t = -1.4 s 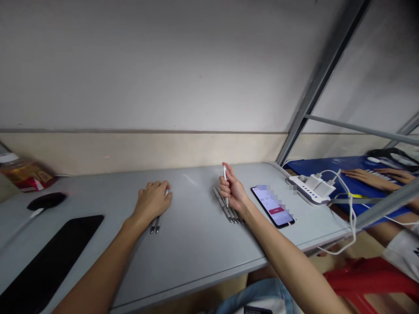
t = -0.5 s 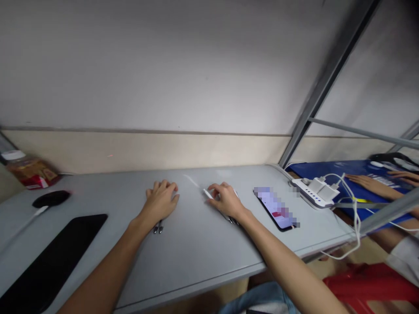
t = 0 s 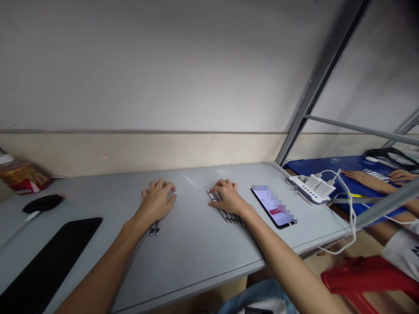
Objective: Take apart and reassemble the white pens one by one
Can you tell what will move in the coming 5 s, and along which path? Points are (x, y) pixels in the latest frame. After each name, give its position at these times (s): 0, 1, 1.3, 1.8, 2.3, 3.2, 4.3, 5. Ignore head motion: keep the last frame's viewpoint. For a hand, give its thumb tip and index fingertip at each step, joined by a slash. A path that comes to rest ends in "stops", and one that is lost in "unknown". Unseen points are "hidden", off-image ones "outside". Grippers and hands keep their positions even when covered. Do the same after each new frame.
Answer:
white pen with grey grip: (158, 227) (175, 201) (197, 200) (199, 191) (199, 190) (200, 192) (202, 188) (201, 192)
left hand: (175, 195)/(174, 193) (174, 203)/(176, 200) (198, 201)/(199, 202) (191, 193)/(193, 196) (182, 194)/(187, 199) (192, 196)/(193, 196) (189, 193)/(193, 193) (193, 197)/(194, 199)
right hand: (210, 206)/(209, 195) (219, 181)/(219, 178) (202, 202)/(198, 194) (210, 187)/(211, 201) (207, 192)/(208, 193) (209, 193)/(210, 190) (221, 188)/(216, 186) (209, 193)/(206, 194)

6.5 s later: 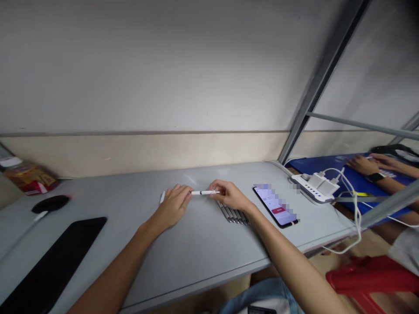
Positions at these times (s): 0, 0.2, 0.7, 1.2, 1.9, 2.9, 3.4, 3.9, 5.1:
white pen with grey grip: (200, 193) (201, 192) (199, 194) (204, 197) (221, 189) (213, 199) (216, 206) stops
white pen with grey grip: (162, 200) (162, 200) (162, 200) (162, 200) (162, 200) (161, 212) (163, 210) (191, 195) (196, 191)
left hand: (193, 196)/(195, 198) (193, 196)/(195, 198) (192, 197)/(192, 202) (188, 195)/(190, 201) (167, 186)/(169, 185) (166, 201)/(166, 196) (169, 199)/(170, 194) (193, 197)/(195, 193) (184, 193)/(186, 200)
right hand: (210, 195)/(210, 194) (211, 194)/(210, 193) (209, 192)/(213, 198) (212, 193)/(213, 203) (219, 171)/(217, 168) (206, 185)/(206, 184) (207, 194)/(207, 190) (205, 188)/(204, 188) (205, 187)/(211, 197)

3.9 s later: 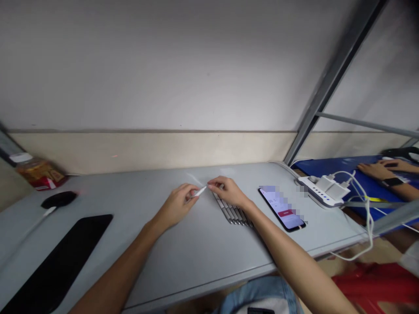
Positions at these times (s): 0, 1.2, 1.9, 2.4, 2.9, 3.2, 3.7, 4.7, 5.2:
white pen with grey grip: (196, 194) (202, 190) stops
left hand: (198, 196)/(200, 192) (188, 192)/(191, 199) (196, 194)/(196, 195) (196, 193)/(196, 198) (195, 192)/(193, 199) (196, 194)/(195, 198) (190, 192)/(194, 193) (195, 193)/(196, 197) (195, 192)/(196, 193)
right hand: (210, 188)/(208, 187) (211, 186)/(216, 196) (213, 186)/(213, 192) (213, 191)/(210, 190) (212, 188)/(208, 183) (217, 190)/(212, 190) (223, 186)/(217, 185) (211, 189)/(208, 188) (213, 189)/(213, 189)

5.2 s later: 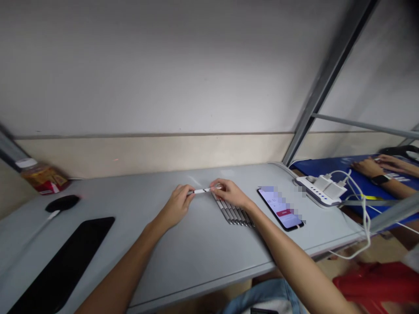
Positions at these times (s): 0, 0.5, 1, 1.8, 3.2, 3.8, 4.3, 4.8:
white pen with grey grip: (203, 191) (203, 192) (202, 192) (200, 196) (229, 189) stops
left hand: (194, 194)/(195, 195) (195, 195)/(197, 197) (195, 196)/(194, 201) (189, 197)/(188, 205) (167, 195)/(174, 191) (161, 193)/(168, 188) (165, 195)/(173, 191) (175, 195)/(176, 193)
right hand: (212, 190)/(212, 191) (214, 186)/(213, 195) (210, 195)/(210, 191) (208, 196)/(208, 196) (230, 171)/(229, 169) stops

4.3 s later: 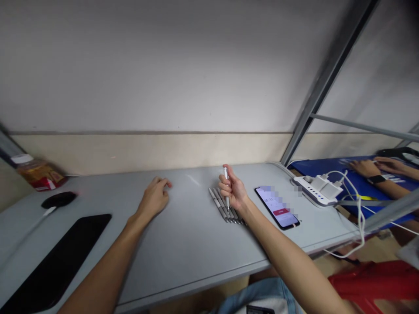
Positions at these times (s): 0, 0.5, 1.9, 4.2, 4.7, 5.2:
white pen with grey grip: (227, 188) (226, 188) (213, 205) hidden hidden hidden
bunch of white pens: (228, 210) (228, 210) (228, 210) (219, 195) (223, 195) (233, 202)
left hand: (162, 192)/(170, 188) (172, 192)/(174, 191) (176, 192)/(178, 191) unknown
right hand: (227, 169)/(225, 167) (228, 168)/(225, 167) (203, 192)/(202, 191) (212, 204)/(214, 186) (218, 202)/(219, 184) (223, 199)/(219, 181)

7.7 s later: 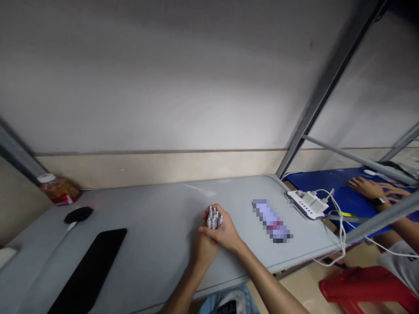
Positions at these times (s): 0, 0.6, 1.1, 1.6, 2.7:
bunch of white pens: (214, 219) (196, 224) (187, 226) (186, 223) (182, 221)
white pen with grey grip: hidden hidden (196, 228) (199, 233) (217, 215)
left hand: (217, 229)/(219, 220) (200, 232)/(194, 230) (191, 227)/(181, 214) (191, 223)/(187, 212) (203, 225)/(205, 211)
right hand: (201, 231)/(206, 215) (186, 219)/(194, 222) (198, 223)/(194, 209) (202, 225)/(194, 221) (226, 216)/(221, 216)

